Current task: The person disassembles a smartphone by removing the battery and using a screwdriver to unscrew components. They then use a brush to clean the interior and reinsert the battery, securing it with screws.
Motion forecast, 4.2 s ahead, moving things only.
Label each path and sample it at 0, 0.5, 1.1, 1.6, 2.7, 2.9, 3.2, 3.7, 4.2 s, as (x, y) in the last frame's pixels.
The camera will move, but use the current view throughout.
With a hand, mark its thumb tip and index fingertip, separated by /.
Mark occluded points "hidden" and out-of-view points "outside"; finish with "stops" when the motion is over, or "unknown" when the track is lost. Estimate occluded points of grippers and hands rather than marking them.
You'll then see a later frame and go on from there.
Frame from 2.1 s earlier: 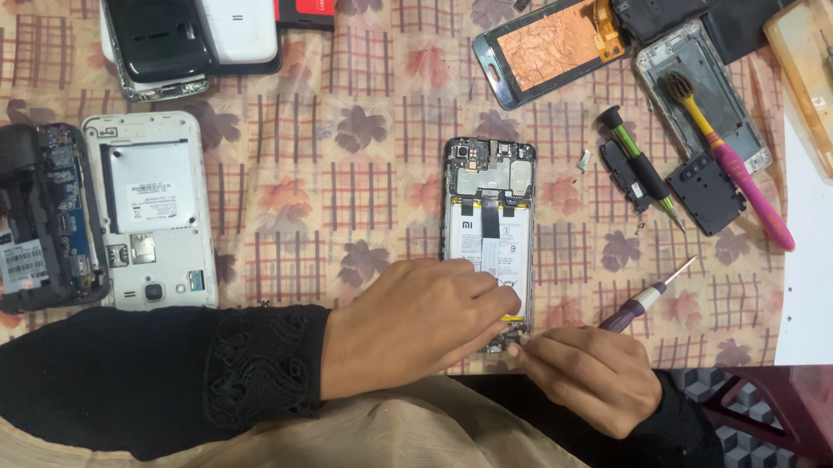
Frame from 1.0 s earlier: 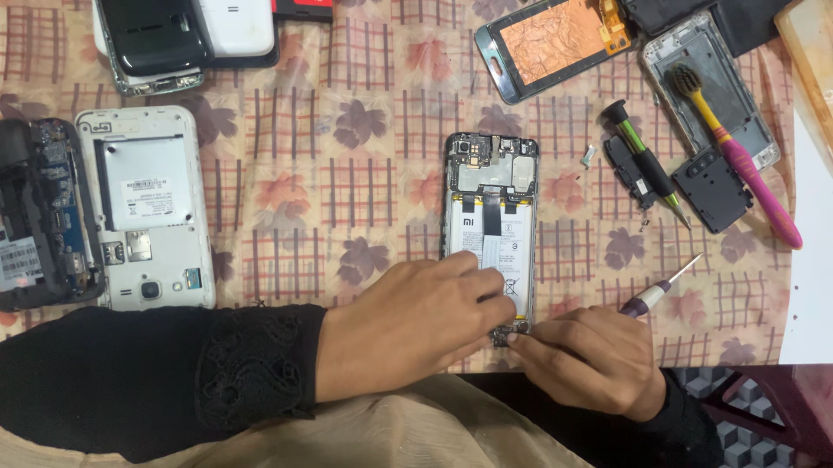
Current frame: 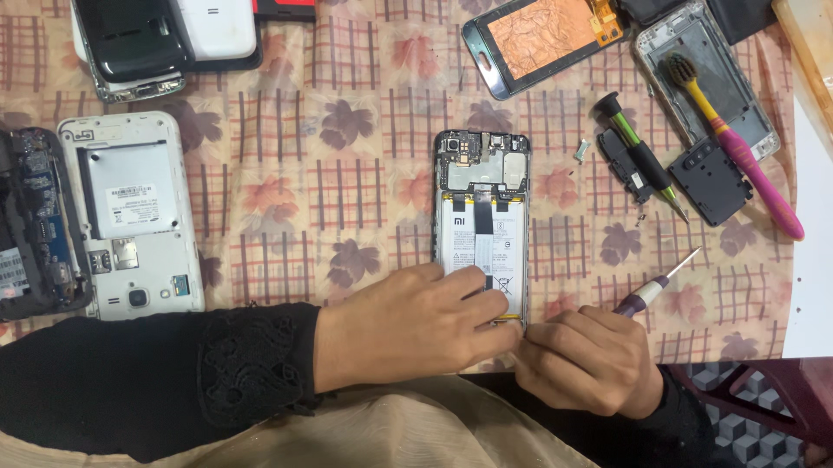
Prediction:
left hand: (486, 343)/(487, 328) (478, 345)/(465, 330) (493, 338)/(483, 333) (468, 344)/(448, 332) (476, 342)/(455, 331) (486, 344)/(461, 333) (484, 358)/(467, 346) (483, 336)/(483, 330) (479, 340)/(475, 329)
right hand: (520, 342)/(537, 345) (522, 346)/(525, 338) (523, 347)/(540, 349) (521, 352)/(535, 347) (522, 345)/(519, 339) (522, 347)/(521, 339) (527, 348)/(537, 351) (545, 354)/(566, 361) (535, 339)/(535, 341)

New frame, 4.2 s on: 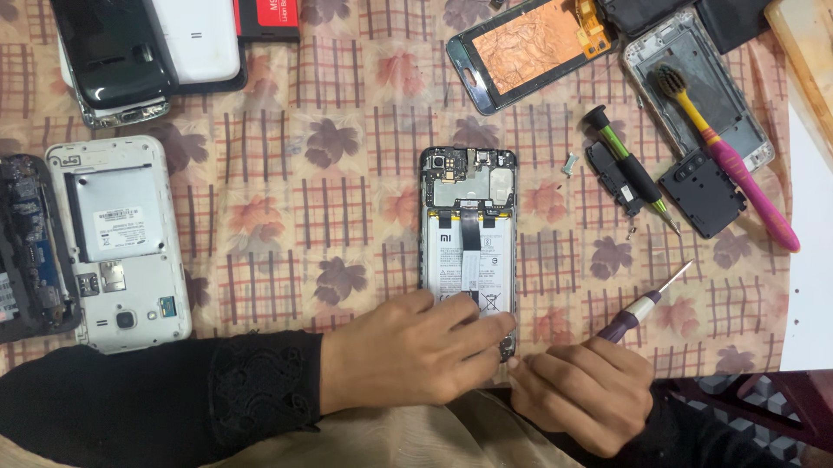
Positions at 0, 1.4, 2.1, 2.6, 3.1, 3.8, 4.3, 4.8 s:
right hand: (528, 355)/(527, 359) (518, 359)/(521, 357) (518, 363)/(520, 360) (517, 367)/(517, 363) (513, 373)/(514, 360) (512, 361)/(512, 353) (513, 361)/(512, 348) (514, 361)/(515, 345)

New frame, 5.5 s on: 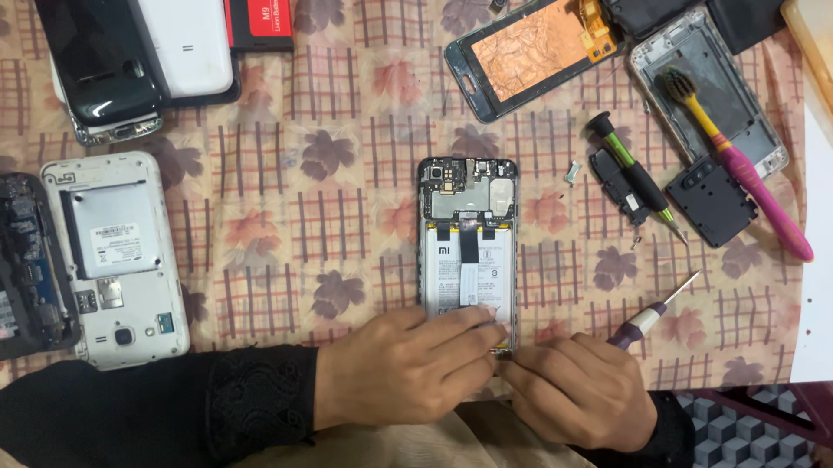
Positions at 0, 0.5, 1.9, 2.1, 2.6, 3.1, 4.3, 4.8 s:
green and black screwdriver: (636, 174) (636, 174) (635, 221) (538, 360) (580, 395) (756, 363) (732, 367) (730, 369)
narrow black speaker module: (617, 186) (617, 186) hidden hidden (510, 351) (452, 367) (490, 367) (481, 364)
left hand: (476, 372)/(472, 359) (474, 366)/(465, 358) (462, 351)/(484, 325) (492, 414)/(508, 313) (482, 372)/(499, 349) (448, 389)/(467, 367) (465, 391)/(478, 370) (466, 392)/(465, 381)
right hand: (523, 375)/(514, 357) (607, 410)/(617, 412) (641, 246)/(642, 221) (553, 354)/(548, 333) (582, 365)/(592, 359) (710, 374)/outside (682, 349)/outside (679, 360)/outside

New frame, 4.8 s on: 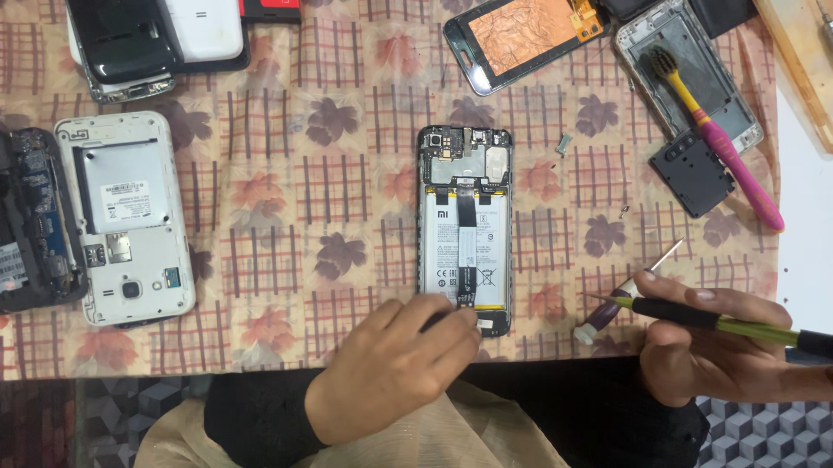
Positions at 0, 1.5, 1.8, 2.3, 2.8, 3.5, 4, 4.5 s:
green and black screwdriver: (716, 321) (666, 188) (663, 191) (670, 197) (626, 291) (684, 380) (680, 392) (635, 389)
left hand: (462, 349)/(460, 337) (443, 349)/(467, 323) (450, 353)/(475, 318) (444, 346)/(471, 323) (496, 364)/(493, 339) (493, 350)/(498, 336) stops
right hand: (667, 318)/outside (637, 205)/(651, 165) (636, 209)/(651, 170) (647, 217)/(673, 171) (592, 293)/(611, 260) (618, 425)/(732, 397) outside (781, 454)/(779, 408)

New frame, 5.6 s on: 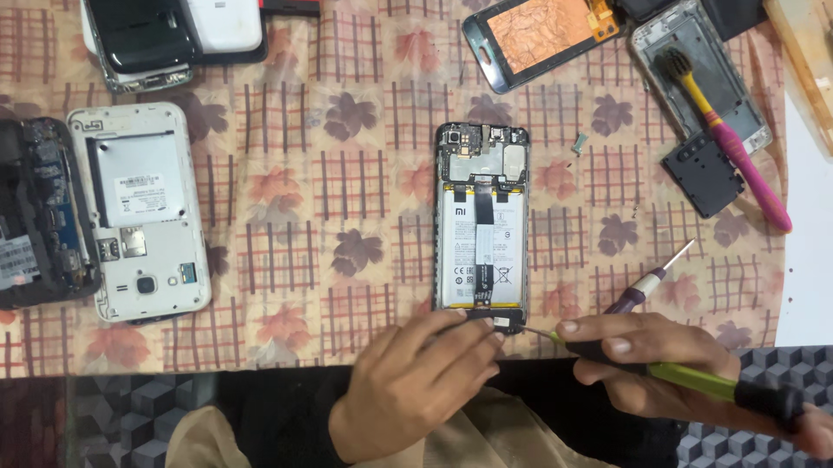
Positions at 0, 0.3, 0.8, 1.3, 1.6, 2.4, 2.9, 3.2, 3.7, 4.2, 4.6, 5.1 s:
green and black screwdriver: (664, 371) (645, 358) (623, 364) (651, 365) (681, 361) (685, 364) (658, 378) (656, 381) (639, 379) (602, 377) (610, 378) (598, 387)
left hand: (495, 364)/(490, 336) (493, 368)/(485, 340) (488, 362)/(492, 336) (491, 357)/(489, 336) (493, 342)/(509, 310) (477, 357)/(490, 331) (484, 351)/(493, 326) (482, 355)/(495, 328) (482, 357)/(493, 332) (483, 357)/(495, 332) (489, 358)/(496, 333) (489, 355)/(497, 332)
right hand: (625, 367)/(617, 321) (746, 392)/(607, 348) (761, 403)/(580, 346) (595, 383)/(600, 333) (622, 373)/(649, 331) (622, 371)/(647, 333) (602, 378)/(617, 357) (598, 376)/(611, 367) (583, 365)/(602, 352) (581, 407)/(633, 380) (617, 410)/(643, 373) (619, 410)/(609, 371)

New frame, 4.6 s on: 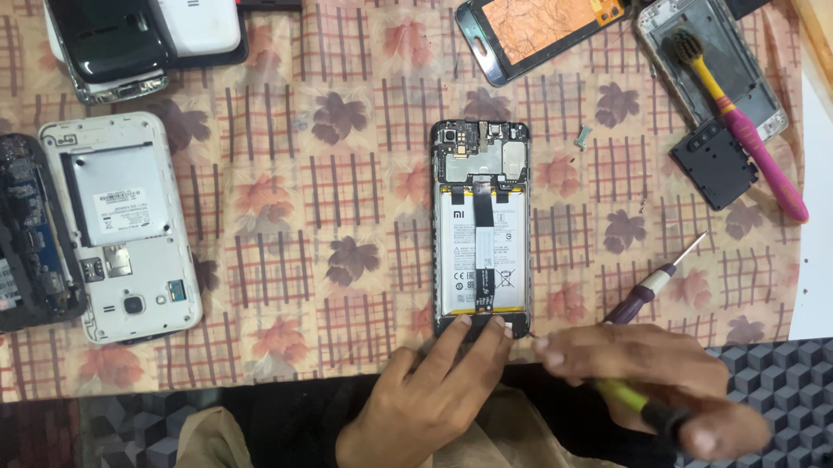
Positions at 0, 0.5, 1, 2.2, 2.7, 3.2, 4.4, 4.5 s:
green and black screwdriver: (617, 390) (603, 395) (585, 403) (639, 347) (830, 274) (784, 239) (725, 370) (690, 386)
left hand: (487, 360)/(495, 333) (488, 357)/(496, 332) (487, 352)/(496, 333) (492, 371)/(499, 333) (494, 369)/(496, 332) (496, 370)/(497, 334) (511, 380)/(501, 338) (514, 379)/(495, 331)
right hand: (623, 422)/(653, 388) (625, 418)/(615, 379) (635, 436)/(618, 366) (649, 366)/(702, 342) (821, 280)/outside (717, 239)/(793, 231) (666, 361)/(759, 344) (632, 378)/(716, 356)

